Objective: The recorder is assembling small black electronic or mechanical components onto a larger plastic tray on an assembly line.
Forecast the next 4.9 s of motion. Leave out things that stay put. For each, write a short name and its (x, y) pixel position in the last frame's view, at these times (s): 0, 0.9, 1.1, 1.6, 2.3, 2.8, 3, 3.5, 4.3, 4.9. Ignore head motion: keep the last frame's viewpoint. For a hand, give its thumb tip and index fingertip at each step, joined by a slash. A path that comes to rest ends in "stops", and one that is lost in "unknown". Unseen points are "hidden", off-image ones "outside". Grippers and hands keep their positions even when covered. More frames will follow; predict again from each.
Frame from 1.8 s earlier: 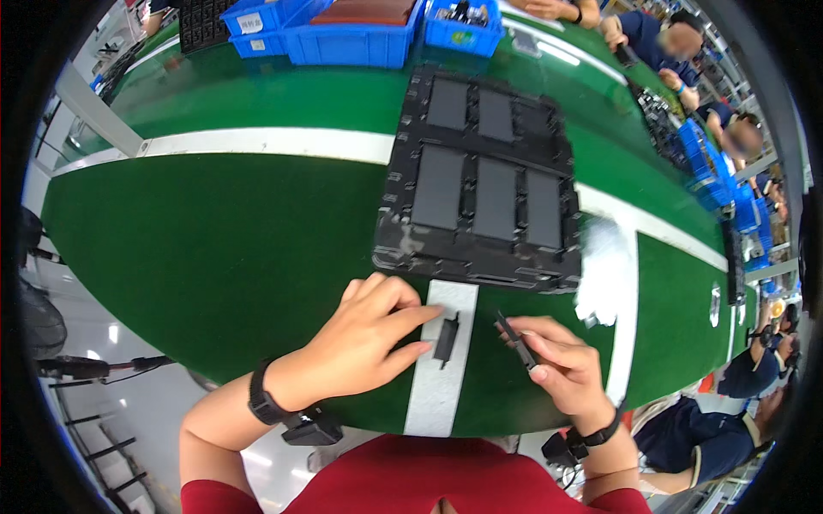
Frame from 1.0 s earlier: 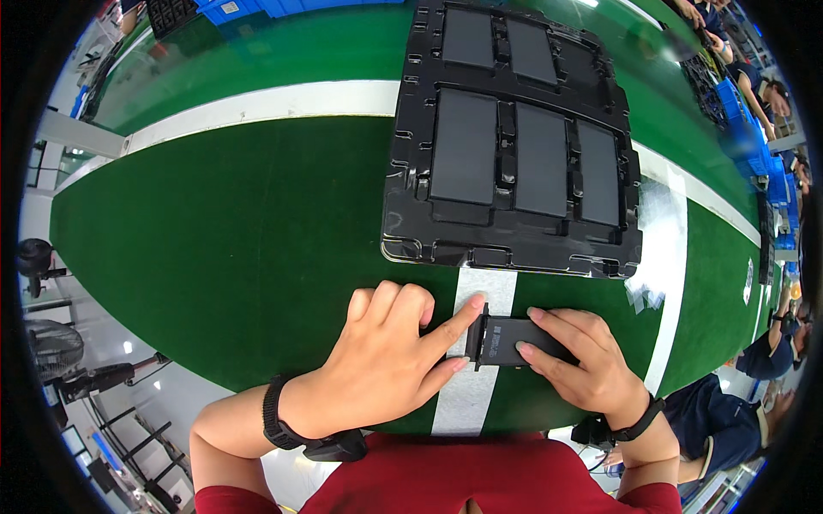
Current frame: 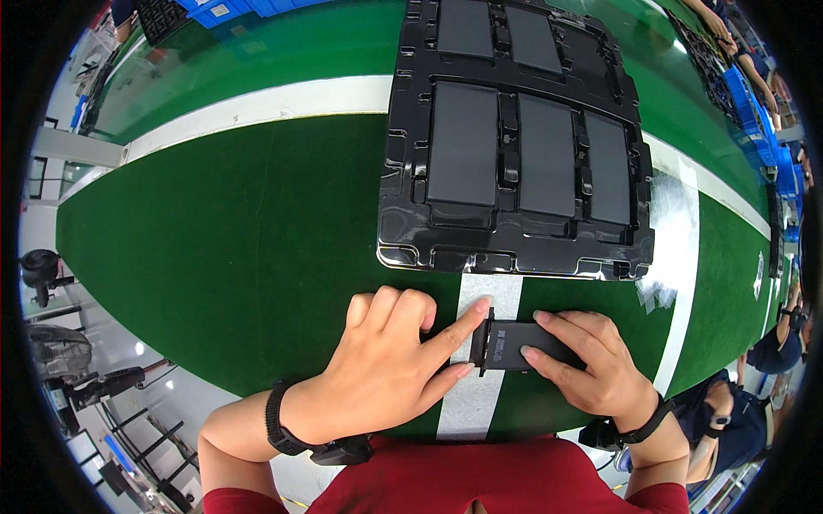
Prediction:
flat black battery: (531, 346) (531, 345) (531, 343) (527, 337) (542, 340) (536, 337) (536, 337) (664, 346) hidden (759, 413)
black tape strip: hidden hidden hidden (479, 338) (505, 348) (487, 351) (487, 351) (736, 294) hidden hidden
right hand: (551, 367)/(534, 350) (548, 369)/(532, 350) (550, 368)/(532, 347) (553, 368)/(533, 342) (561, 375)/(577, 339) (668, 270)/(689, 260) (571, 351)/(576, 321) (681, 391)/(595, 360) unknown

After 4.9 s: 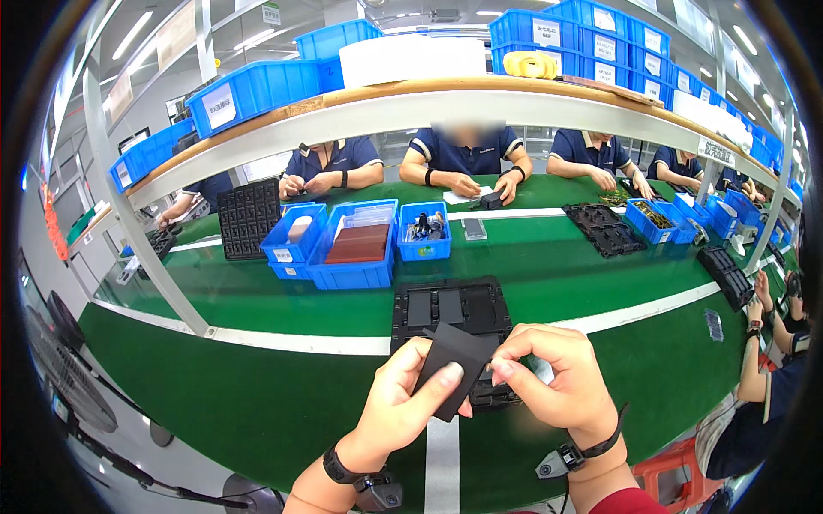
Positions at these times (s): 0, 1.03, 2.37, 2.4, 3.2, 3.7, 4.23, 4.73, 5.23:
flat black battery: (454, 370) (450, 388) (434, 369) (431, 368) (422, 393) (443, 369) (463, 377) (464, 375) (426, 360)
black tape strip: (465, 337) (461, 370) (420, 326) (419, 326) (397, 374) hidden hidden hidden (407, 327)
left hand: (451, 365)/(457, 358) (462, 420)/(460, 391) (424, 357)/(370, 292) (424, 355)/(364, 296) (416, 416)/(443, 359) (441, 380)/(455, 323) (451, 396)/(477, 338) (458, 390)/(478, 332) (427, 355)/(441, 304)
right hand: (502, 365)/(504, 367) (484, 408)/(483, 404) (464, 366)/(438, 359) (469, 365)/(448, 349) (440, 397)/(437, 387) (477, 361)/(484, 348) (484, 371)/(491, 367) (481, 370)/(493, 369) (447, 370)/(453, 361)

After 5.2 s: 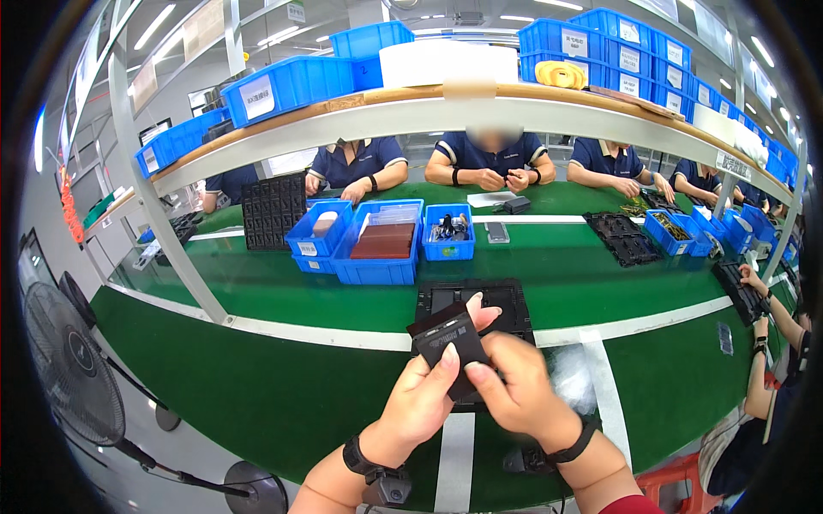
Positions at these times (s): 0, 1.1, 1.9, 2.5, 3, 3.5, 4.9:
flat black battery: (453, 353) (460, 366) (465, 374) (470, 369) (452, 377) (450, 366) (508, 299)
left hand: (456, 347)/(469, 300) (449, 363)/(450, 331) (446, 381)/(456, 322) (463, 416)/(487, 345) (449, 353)/(408, 287) (434, 349)/(411, 282) (443, 398)/(414, 346)
right hand: (472, 363)/(478, 355) (472, 375)/(479, 380) (481, 372)/(476, 386) (488, 367)/(484, 374) (461, 380)/(469, 378) (460, 354)/(426, 370) (509, 297)/(513, 310)

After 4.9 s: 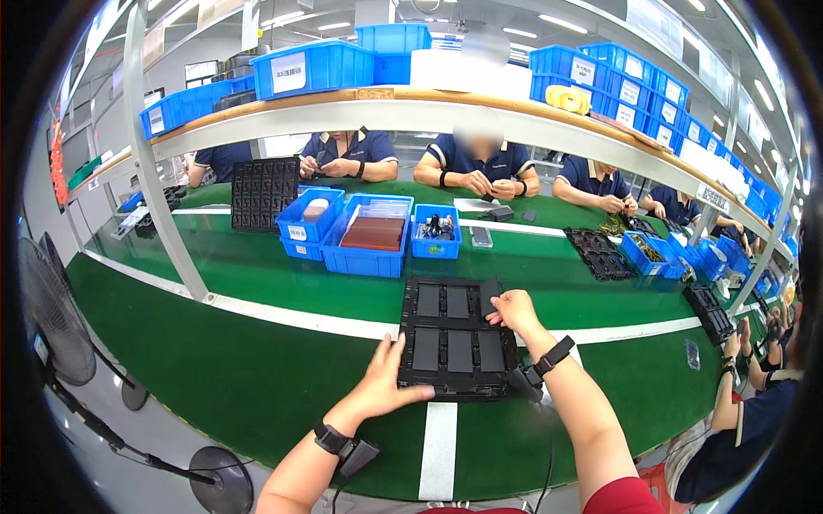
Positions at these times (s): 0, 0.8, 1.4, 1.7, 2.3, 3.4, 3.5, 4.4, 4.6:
left hand: (425, 390)/(400, 337) (425, 401)/(407, 347) (413, 393)/(401, 344) (408, 381)/(401, 346) (395, 353)/(396, 337) (395, 366)/(392, 340) (396, 369)/(393, 345) (401, 356)/(397, 341) (400, 353)/(397, 337)
right hand: (491, 299)/(494, 311) (474, 463)/(453, 454) (429, 501)/(426, 495) outside (506, 361)/(515, 338) (512, 369)/(519, 342) (509, 372)/(518, 345) (507, 365)/(515, 342) (508, 364)/(515, 341)

